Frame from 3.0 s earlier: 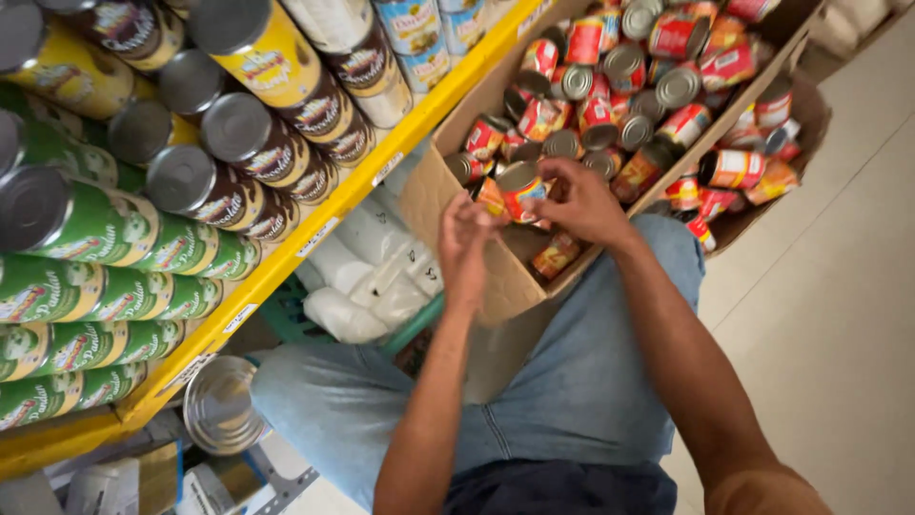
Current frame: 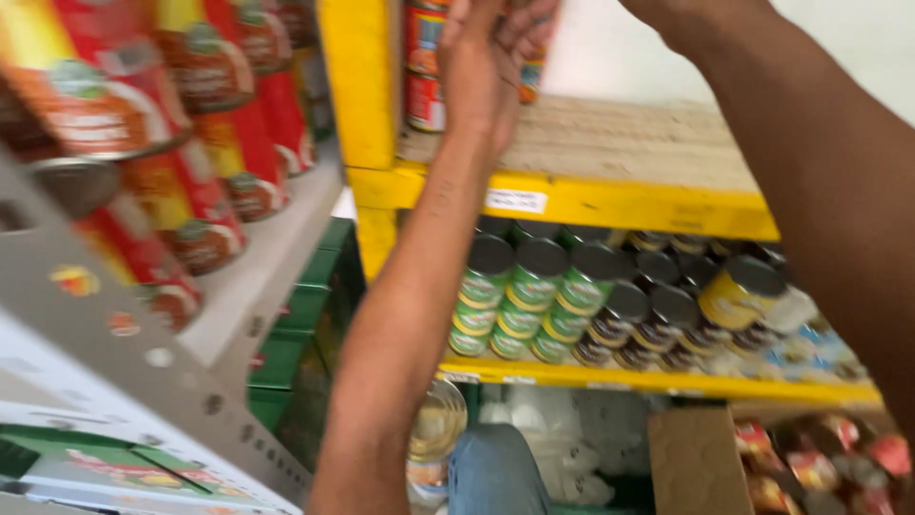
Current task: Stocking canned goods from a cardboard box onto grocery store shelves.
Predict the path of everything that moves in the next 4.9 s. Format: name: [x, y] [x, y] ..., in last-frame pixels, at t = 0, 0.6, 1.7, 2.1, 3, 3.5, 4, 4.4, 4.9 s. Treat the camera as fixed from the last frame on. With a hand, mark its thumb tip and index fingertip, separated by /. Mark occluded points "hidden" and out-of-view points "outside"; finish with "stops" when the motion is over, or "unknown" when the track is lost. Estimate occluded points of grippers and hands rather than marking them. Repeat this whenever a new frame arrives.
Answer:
left hand: outside [860, 413]/[835, 421] outside outside outside [792, 509]/[801, 475] outside/[799, 489] [771, 505]/[763, 491] [768, 502]/[781, 486]

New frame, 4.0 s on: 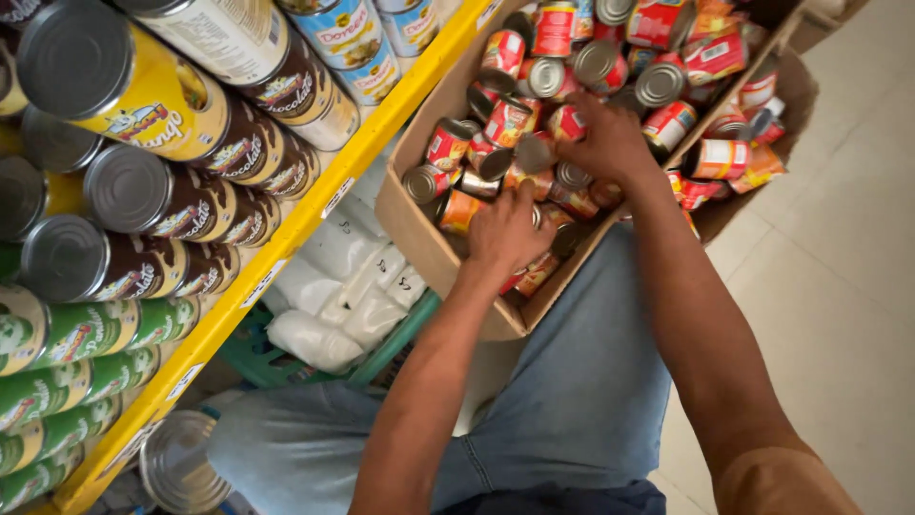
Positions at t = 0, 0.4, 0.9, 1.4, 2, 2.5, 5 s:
small red Bingo corned beef can: [535, 152] [535, 152] [535, 152] [532, 153] [490, 225] outside hidden
left hand: [546, 220]/[525, 189] [518, 220]/[510, 209] [514, 222]/[517, 194] [515, 188]/[509, 167] [513, 187]/[519, 157] [360, 201]/[345, 117] unknown
right hand: [558, 149]/[574, 100] [549, 208]/[540, 178] [559, 115]/[566, 80] [557, 172]/[584, 123] [526, 210]/[548, 142] [365, 207]/[362, 50] unknown

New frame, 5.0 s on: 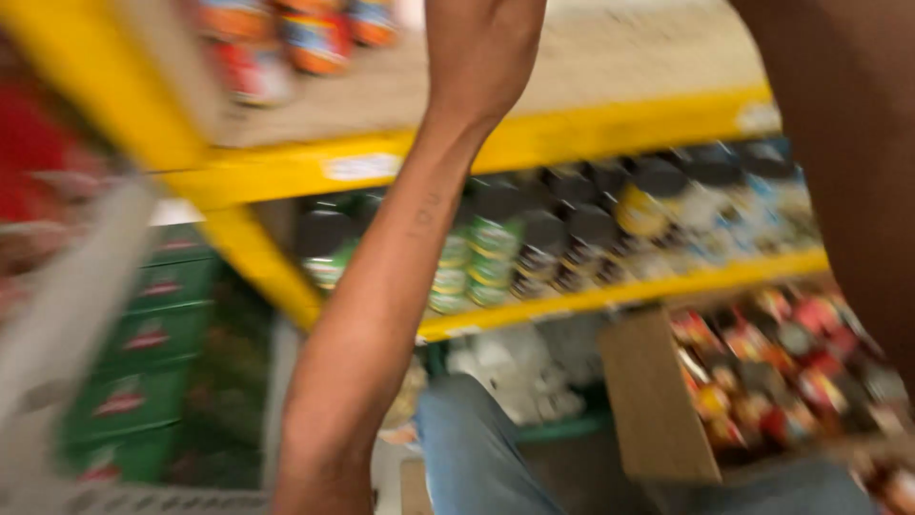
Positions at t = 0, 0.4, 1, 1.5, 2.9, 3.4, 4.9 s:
small red Bingo corned beef can: hidden [811, 397] [811, 397] [811, 397] [753, 377] [762, 384] [662, 18]

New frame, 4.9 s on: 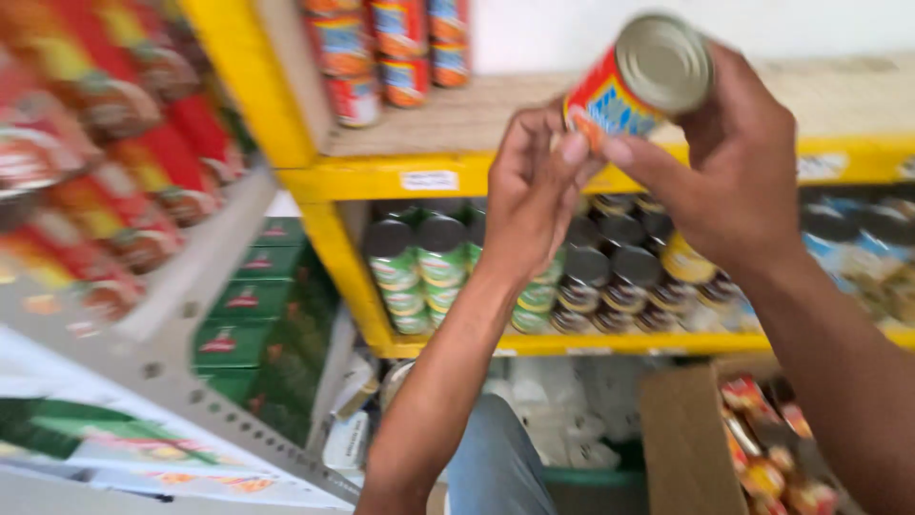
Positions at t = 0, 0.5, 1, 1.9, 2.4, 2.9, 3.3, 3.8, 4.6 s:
small red Bingo corned beef can: [636, 83] outside outside outside hidden hidden hidden hidden hidden
small red Bingo corned beef can: [717, 370] [717, 370] [717, 370] [717, 370] [717, 370] [717, 370] [717, 370] [728, 375] [771, 379]
left hand: [569, 144]/[562, 129] outside outside outside unknown

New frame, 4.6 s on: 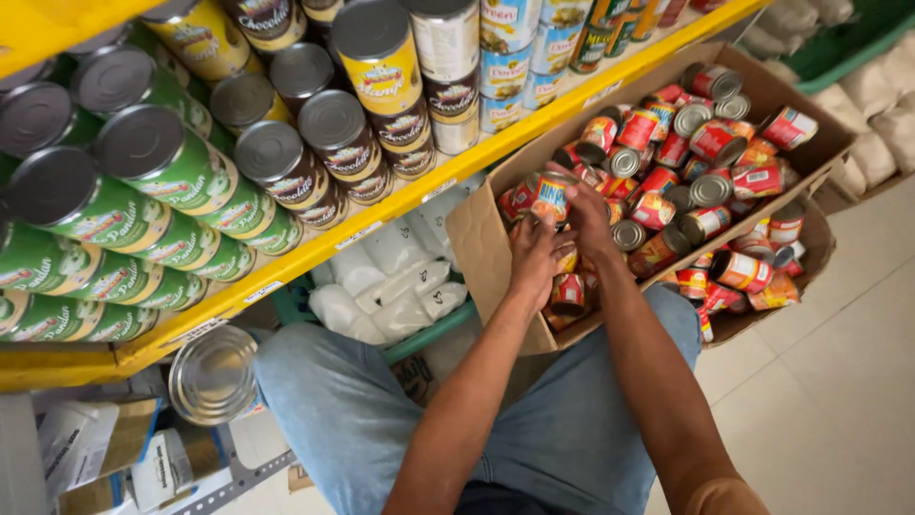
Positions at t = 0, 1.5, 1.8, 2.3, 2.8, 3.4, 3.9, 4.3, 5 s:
small red Bingo corned beef can: [550, 196] outside outside outside hidden hidden hidden hidden hidden
left hand: [550, 216]/[551, 206] outside outside outside outside [562, 214]/[562, 206] [528, 224]/[519, 215] [522, 217]/[526, 210] [527, 231]/[514, 232]
right hand: [569, 188]/[551, 168] outside outside outside unknown

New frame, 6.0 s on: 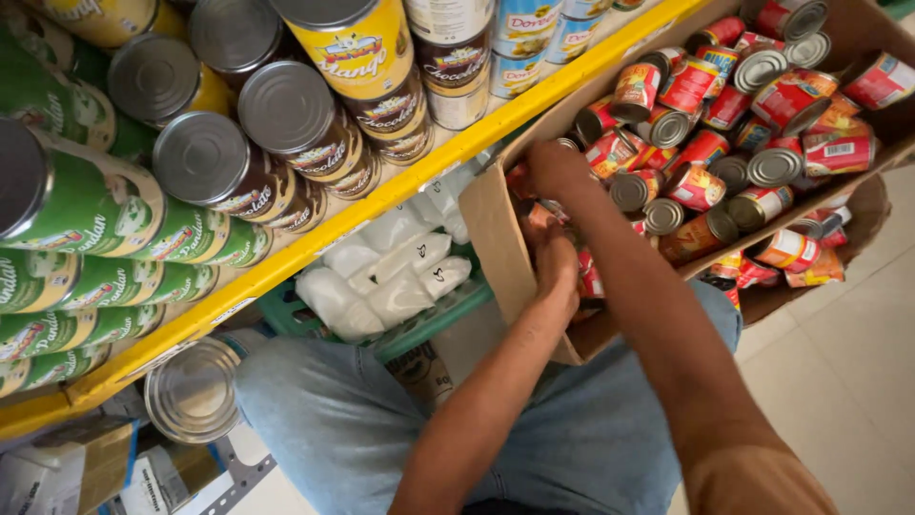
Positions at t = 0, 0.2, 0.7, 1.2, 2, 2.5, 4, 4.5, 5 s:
small red Bingo corned beef can: [522, 179] [514, 180] [619, 192] [559, 127] hidden hidden hidden hidden hidden
left hand: [550, 217]/[564, 219] [545, 210]/[581, 224] [577, 212]/[569, 193] [545, 209]/[502, 110] unknown
right hand: [526, 181]/[528, 165] [513, 183]/[525, 173] [619, 182]/[627, 164] [587, 189]/[602, 42] unknown

